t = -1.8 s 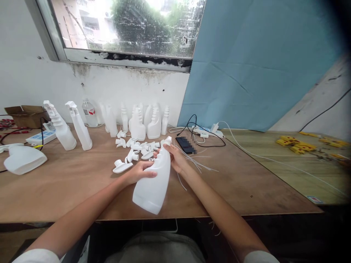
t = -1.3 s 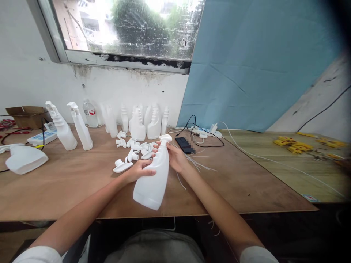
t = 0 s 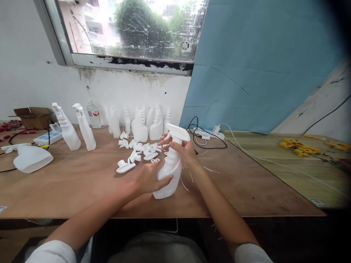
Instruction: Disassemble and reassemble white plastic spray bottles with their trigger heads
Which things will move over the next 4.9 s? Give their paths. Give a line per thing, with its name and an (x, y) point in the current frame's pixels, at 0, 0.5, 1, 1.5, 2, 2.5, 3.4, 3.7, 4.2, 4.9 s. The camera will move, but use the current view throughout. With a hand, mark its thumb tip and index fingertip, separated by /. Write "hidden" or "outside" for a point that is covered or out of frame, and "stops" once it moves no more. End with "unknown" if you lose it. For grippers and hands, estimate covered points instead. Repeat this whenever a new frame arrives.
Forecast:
left hand: (171, 177)/(170, 163) (168, 177)/(168, 157) (169, 175)/(168, 159) (167, 176)/(169, 162) (168, 175)/(169, 160) (167, 171)/(177, 167) (174, 180)/(158, 155) (174, 180)/(157, 155) (173, 180)/(157, 155) (170, 184)/(164, 154)
right hand: (168, 142)/(165, 136) (166, 145)/(165, 141) (163, 141)/(164, 133) (164, 141)/(160, 144) (165, 138)/(162, 143) (175, 151)/(165, 150) (174, 135)/(170, 136) (176, 134)/(172, 133) (177, 135)/(175, 140) (177, 138)/(172, 138)

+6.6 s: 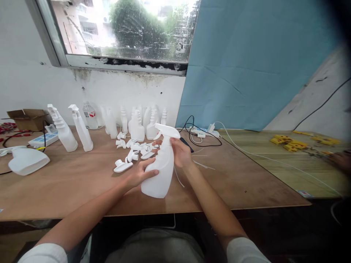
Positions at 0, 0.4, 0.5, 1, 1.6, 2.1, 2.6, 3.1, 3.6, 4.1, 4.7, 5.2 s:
white spray bottle with trigger head: (160, 166) (160, 170) (161, 170) (164, 176) (165, 159) (167, 167) (120, 126) (56, 133) (61, 138) (64, 140) stops
white trigger spray head: (122, 167) (122, 167) (122, 167) (122, 167) (122, 167) (122, 167) (122, 167) (122, 167) (122, 167) (122, 167) (127, 165) (132, 147)
left hand: (159, 171)/(160, 168) (146, 144)/(155, 135) (150, 135)/(156, 129) (154, 134)/(155, 130) (168, 162)/(165, 150) unknown
right hand: (171, 139)/(160, 138) (167, 141)/(158, 142) (166, 141)/(158, 143) (163, 143)/(157, 145) (172, 133)/(167, 132) (172, 133)/(169, 140) (171, 142)/(164, 136) (166, 148)/(165, 148) (165, 149)/(164, 150) (163, 155)/(162, 156) (166, 155)/(166, 152) (163, 173)/(164, 169)

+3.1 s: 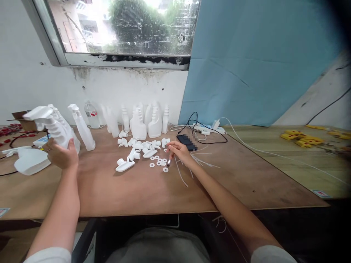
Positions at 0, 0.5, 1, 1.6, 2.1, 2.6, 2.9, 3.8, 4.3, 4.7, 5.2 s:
white spray bottle with trigger head: (58, 133) (63, 138) stops
white trigger spray head: (124, 166) (124, 166) (124, 166) (126, 166) (129, 148) (157, 154) (156, 161) (152, 160) (151, 162) (153, 164) (153, 164)
small white ring washer: (166, 169) (166, 169) (166, 169) (166, 169) (166, 168) (163, 150) (159, 157) (156, 159) stops
left hand: (76, 140)/(55, 140) (79, 145)/(56, 144) (105, 143)/(101, 138) (129, 160)/(125, 159) (125, 152)/(129, 154) (156, 152)/(159, 152) (156, 158)/(159, 156) (152, 156)/(155, 157) (153, 157)/(156, 156) (154, 157)/(157, 157) (158, 159)/(155, 156)
right hand: (169, 147)/(168, 146) (168, 148)/(167, 148) (166, 154)/(165, 155) (169, 153)/(169, 151) (166, 172)/(167, 168) (163, 150)/(161, 151) (161, 155)/(158, 155) (160, 163)/(155, 159) (162, 163)/(156, 163) (159, 161)/(157, 161) (158, 161)/(159, 164)

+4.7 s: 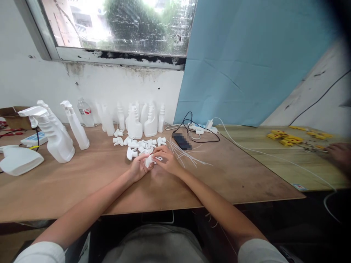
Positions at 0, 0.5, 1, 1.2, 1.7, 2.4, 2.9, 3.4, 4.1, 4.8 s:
white trigger spray head: (149, 161) (149, 160) (153, 161) (154, 162) (146, 161) (144, 162) (143, 160) (146, 155) stops
thin translucent dip tube: hidden hidden hidden hidden (182, 148) (191, 136) (168, 148) (171, 133) (182, 140) (185, 142)
small white ring washer: (152, 159) (153, 159) (158, 161) (158, 161) (149, 161) (146, 161) (144, 159) (147, 155) (149, 152) (150, 153)
left hand: (150, 155)/(152, 155) (153, 157)/(151, 154) (154, 157)/(153, 155) (155, 157)/(154, 155) (148, 156)/(151, 153) (145, 155)/(148, 154) (143, 153)/(146, 152) (145, 148)/(150, 146) stops
right hand: (155, 159)/(153, 159) (153, 159)/(154, 162) (173, 149)/(173, 146) (175, 154)/(174, 151) (182, 141)/(181, 142) (207, 122)/(211, 122) (178, 138)/(178, 134) (172, 135)/(168, 126) (163, 145)/(158, 145) (163, 148)/(157, 149)

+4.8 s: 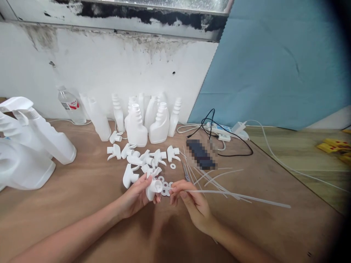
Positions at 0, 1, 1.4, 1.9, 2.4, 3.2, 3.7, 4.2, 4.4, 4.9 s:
white trigger spray head: (154, 187) (156, 192) (155, 194) (154, 194) (157, 196) (156, 194) (164, 197) (184, 179) (191, 173) (231, 160)
white plastic bottle body: (99, 121) (99, 121) (99, 121) (99, 121) (99, 121) (99, 121) (99, 121) (99, 121) (102, 132) (112, 171)
thin translucent dip tube: (229, 194) (231, 205) (238, 225) (216, 238) (213, 244) (224, 203) (186, 146) (161, 145) (152, 145) (179, 145)
left hand: (152, 176)/(158, 180) (157, 183)/(159, 186) (159, 186)/(158, 188) (157, 185)/(158, 186) (161, 195)/(161, 189) (160, 195)/(158, 186) (164, 181)/(174, 209) (104, 124)/(83, 115) unknown
right hand: (183, 193)/(172, 194) (173, 197)/(172, 202) (172, 199)/(169, 204) (168, 199)/(164, 202) (170, 204)/(165, 204) (169, 199)/(169, 210) (170, 200)/(165, 186) unknown

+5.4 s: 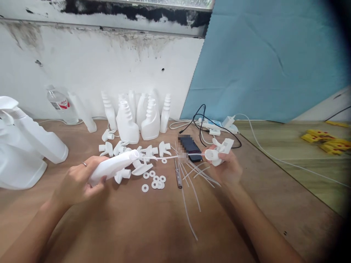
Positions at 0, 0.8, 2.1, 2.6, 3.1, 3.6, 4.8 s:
white trigger spray head: (219, 153) (213, 155) (174, 173) (174, 173) (173, 171) (174, 172) (177, 159)
white plastic bottle body: (111, 167) (113, 169) (130, 187) (130, 187) (131, 186) (130, 187) (140, 200)
left hand: (102, 173)/(108, 163) (103, 174)/(109, 165) (125, 194)/(133, 180) (127, 194)/(135, 180) (126, 193)/(134, 179) (131, 194)/(137, 180) (145, 213)/(144, 182)
right hand: (219, 154)/(213, 150) (218, 154)/(211, 151) (162, 188)/(163, 176) (161, 180)/(165, 178) (160, 182)/(163, 174) (161, 178)/(165, 181) (180, 190)/(167, 163)

